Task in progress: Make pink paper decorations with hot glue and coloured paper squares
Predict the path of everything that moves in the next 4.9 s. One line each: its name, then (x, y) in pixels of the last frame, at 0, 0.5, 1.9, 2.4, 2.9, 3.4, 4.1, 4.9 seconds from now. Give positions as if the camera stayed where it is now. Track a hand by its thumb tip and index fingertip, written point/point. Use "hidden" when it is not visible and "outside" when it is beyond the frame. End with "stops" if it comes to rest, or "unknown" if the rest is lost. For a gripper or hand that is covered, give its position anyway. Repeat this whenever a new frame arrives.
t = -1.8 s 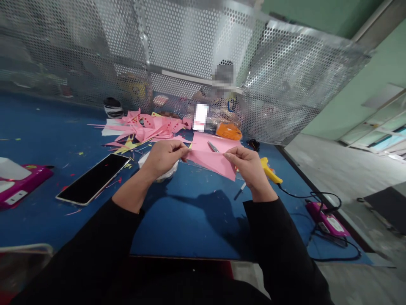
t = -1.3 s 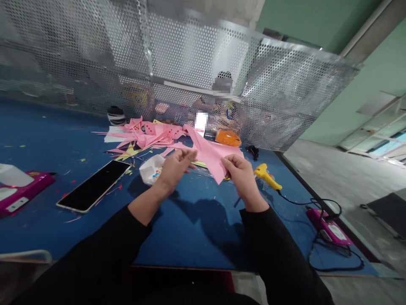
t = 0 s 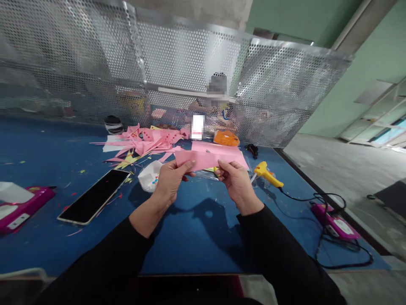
folded pink paper: (202, 160) (193, 159) (189, 159) (187, 158) (170, 149) (170, 150) (183, 156) (181, 156)
scissors with yellow and red handles: (216, 168) (216, 168) (218, 163) (221, 165) (227, 158) (221, 178) (219, 181) (216, 182)
left hand: (198, 160)/(192, 161) (182, 150)/(180, 155) (198, 165)/(197, 168) (199, 163)/(196, 168) (180, 153)/(181, 157) (182, 152)/(183, 156) (195, 160)/(196, 165) (194, 162)/(195, 165)
right hand: (216, 160)/(221, 165) (211, 166)/(214, 168) (223, 174)/(225, 166) (224, 172)/(228, 163) (225, 178)/(228, 160) (215, 196)/(214, 179) (212, 197)/(211, 178) (211, 194)/(209, 184)

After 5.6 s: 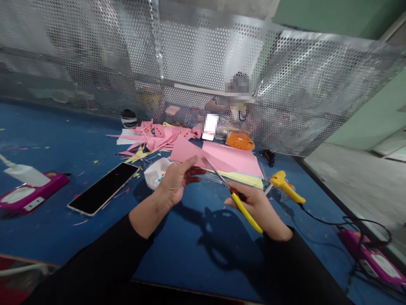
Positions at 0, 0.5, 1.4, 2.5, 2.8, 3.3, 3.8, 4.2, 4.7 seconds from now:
folded pink paper: (193, 155) (193, 156) (199, 163) (201, 165) (201, 165) (199, 166) (202, 168) (205, 171) (204, 171)
left hand: (201, 156)/(199, 161) (192, 152)/(186, 155) (196, 158)/(193, 159) (201, 162)/(197, 163) (202, 161)/(197, 164) (201, 160)/(197, 164) (204, 163)/(200, 167) (207, 166)/(203, 170) (206, 160)/(201, 166)

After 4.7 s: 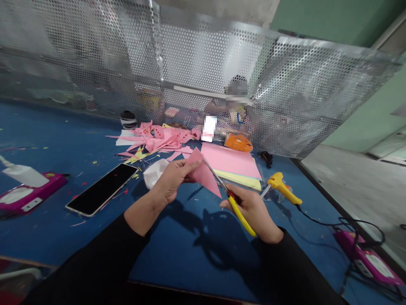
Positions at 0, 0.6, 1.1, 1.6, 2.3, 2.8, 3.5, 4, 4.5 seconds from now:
folded pink paper: (202, 172) (197, 170) (198, 171) (200, 172) (208, 180) (211, 182) (207, 177) (204, 178) (205, 181)
scissors with yellow and red handles: (228, 195) (225, 197) (225, 196) (236, 183) (242, 186) (247, 185) (241, 191) (241, 198) (240, 199)
pointed pink paper offcut: hidden hidden hidden (231, 149) (185, 152) stops
left hand: (204, 161)/(200, 167) (197, 155)/(193, 158) (196, 158)/(192, 157) (193, 160)/(192, 162) (207, 168)/(202, 169) (210, 171)/(206, 169) (205, 167)/(203, 166) (203, 166)/(197, 164) (207, 168)/(199, 168)
right hand: (218, 199)/(221, 195) (215, 205)/(218, 196) (216, 205)/(219, 202) (224, 189)/(224, 179) (223, 190)/(228, 180) (228, 191)/(231, 179) (222, 200)/(224, 190) (225, 207)/(229, 209) (223, 210)/(228, 210)

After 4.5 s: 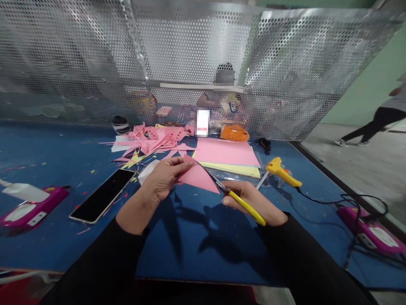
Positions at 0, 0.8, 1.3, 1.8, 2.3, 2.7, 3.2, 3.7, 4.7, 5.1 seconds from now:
folded pink paper: (198, 176) (205, 184) (205, 184) (203, 181) (200, 177) (192, 188) (181, 220) (180, 219) (176, 205) (187, 189)
scissors with yellow and red handles: (227, 191) hidden hidden (231, 180) (236, 172) (227, 156) stops
left hand: (198, 163)/(191, 165) (204, 169)/(198, 168) (204, 169)/(198, 169) (201, 165)/(196, 165) (199, 162)/(196, 157) (190, 168)/(188, 168) (184, 192)/(186, 196) (186, 195)/(189, 201) (170, 180)/(175, 182) (180, 171)/(184, 172)

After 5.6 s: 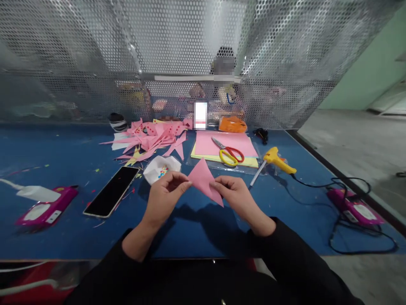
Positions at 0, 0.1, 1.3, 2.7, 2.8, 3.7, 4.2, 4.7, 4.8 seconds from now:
folded pink paper: (205, 180) (205, 180) (204, 181) (208, 201) (208, 200) (208, 196) stops
left hand: (193, 181)/(188, 181) (193, 181)/(189, 182) (194, 182)/(188, 170) (201, 220)/(205, 214) (201, 217)/(205, 211) (201, 201)/(200, 208) stops
right hand: (210, 183)/(212, 191) (210, 183)/(213, 191) (208, 187)/(208, 190) (214, 214)/(207, 208) (215, 211)/(209, 209) (213, 200)/(218, 206) stops

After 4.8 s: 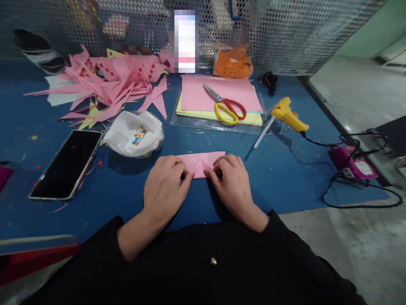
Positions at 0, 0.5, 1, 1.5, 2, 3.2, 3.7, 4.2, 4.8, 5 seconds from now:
folded pink paper: (200, 164) (200, 164) (200, 163) (200, 165) (197, 165) (193, 120) (186, 109) (149, 64) (163, 86) (168, 89)
scissors with yellow and red handles: (223, 103) (223, 103) (223, 103) (223, 103) (223, 103) (222, 105) (250, 95) (221, 133) (204, 145) (206, 145)
left hand: (191, 170)/(188, 179) (191, 170)/(188, 177) (196, 184)/(204, 173) (197, 196)/(202, 173) (192, 187)/(195, 181) (195, 128)/(195, 133) (192, 118)/(190, 123) (159, 81)/(160, 90) (173, 95)/(173, 96) (176, 98)/(177, 100)
right hand: (207, 168)/(213, 173) (207, 166)/(212, 173) (212, 166)/(216, 169) (202, 199)/(202, 174) (205, 180)/(201, 174) (217, 113)/(221, 103) (234, 95)/(237, 66) (216, 150)/(209, 133) (202, 161)/(194, 149) (203, 160)/(196, 148)

